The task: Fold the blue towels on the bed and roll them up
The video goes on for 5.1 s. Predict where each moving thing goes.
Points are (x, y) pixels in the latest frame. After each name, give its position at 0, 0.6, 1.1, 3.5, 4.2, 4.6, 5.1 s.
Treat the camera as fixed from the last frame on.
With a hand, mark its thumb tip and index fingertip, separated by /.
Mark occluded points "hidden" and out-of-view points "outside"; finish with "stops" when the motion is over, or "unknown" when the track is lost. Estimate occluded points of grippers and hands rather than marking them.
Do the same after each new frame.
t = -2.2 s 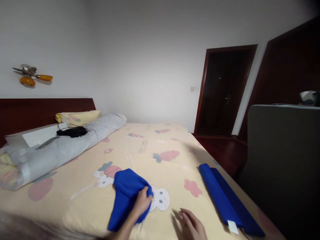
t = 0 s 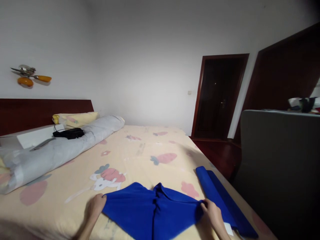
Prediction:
blue towel: (153, 211) (152, 216) (152, 205) (150, 200) stops
left hand: (103, 195)/(103, 201) (135, 189)/(137, 192) (113, 179)/(116, 173) (104, 202)/(105, 196) (118, 178)/(116, 172) (122, 177)/(122, 170) (131, 178)/(129, 173)
right hand: (202, 202)/(199, 203) (170, 195)/(169, 194) (186, 178)/(185, 179) (194, 217)/(192, 209) (181, 181)/(183, 174) (179, 179)/(182, 172) (172, 181)/(175, 175)

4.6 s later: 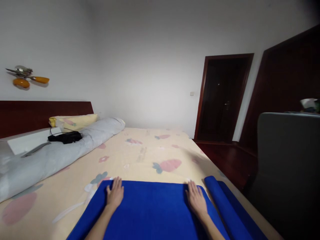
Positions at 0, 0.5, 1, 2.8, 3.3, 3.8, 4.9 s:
blue towel: (153, 211) (153, 214) (153, 217) (153, 216) (154, 219) (153, 219) (150, 214)
left hand: (121, 187)/(121, 179) (132, 190)/(129, 182) (143, 215)/(146, 200) outside/(64, 225) outside/(151, 223) outside/(108, 228) (145, 196)/(145, 186)
right hand: (186, 191)/(188, 183) (178, 193)/(181, 185) (163, 215)/(161, 202) unknown

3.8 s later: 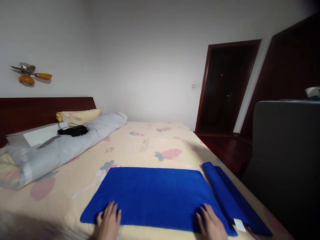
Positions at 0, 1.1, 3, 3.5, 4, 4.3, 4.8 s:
blue towel: (156, 197) (153, 194) (158, 192) (149, 186) (151, 178) (154, 175) (155, 171)
left hand: (119, 213)/(118, 204) (148, 180)/(149, 172) (156, 167)/(157, 167) (141, 142)/(140, 142) (127, 142)/(128, 140) (126, 142)/(126, 141) (128, 140)/(129, 140)
right hand: (196, 217)/(199, 208) (154, 183)/(154, 175) unknown

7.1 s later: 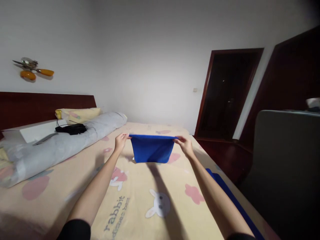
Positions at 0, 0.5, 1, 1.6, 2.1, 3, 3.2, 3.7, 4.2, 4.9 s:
blue towel: (153, 149) (152, 190) (152, 198) (153, 198) (152, 197) stops
left hand: (129, 135)/(128, 137) (122, 213)/(121, 217) (121, 224)/(119, 227) (135, 225)/(134, 206) (148, 212)/(151, 198) (135, 200)/(135, 191) (142, 186)/(143, 177) (137, 175)/(136, 169) (148, 177)/(144, 169) (151, 216)/(153, 200)
right hand: (174, 140)/(174, 138) (182, 214)/(185, 221) (185, 234)/(181, 228) (167, 226)/(169, 207) (151, 214)/(150, 200) (166, 200)/(170, 189) (159, 191)/(159, 181) (167, 179)/(169, 173) (158, 176)/(159, 171) (155, 215)/(151, 199)

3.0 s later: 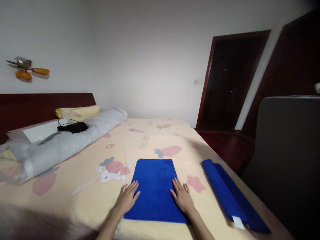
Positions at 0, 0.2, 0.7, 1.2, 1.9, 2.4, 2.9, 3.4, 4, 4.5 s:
left hand: (139, 191)/(139, 183) (145, 178)/(146, 170) (140, 168)/(139, 163) (151, 170)/(147, 162) (155, 205)/(157, 190) (126, 220)/(132, 213) (123, 215)/(130, 215) (123, 202)/(128, 197) (125, 205)/(133, 194) (139, 216)/(144, 200)
right hand: (169, 189)/(172, 179) (162, 182)/(161, 173) (169, 170)/(172, 165) (160, 168)/(161, 163) (159, 203)/(155, 190) (186, 220)/(183, 213) (186, 217)/(182, 215) (183, 203)/(181, 206) (182, 206)/(180, 196) (177, 216)/(172, 202)

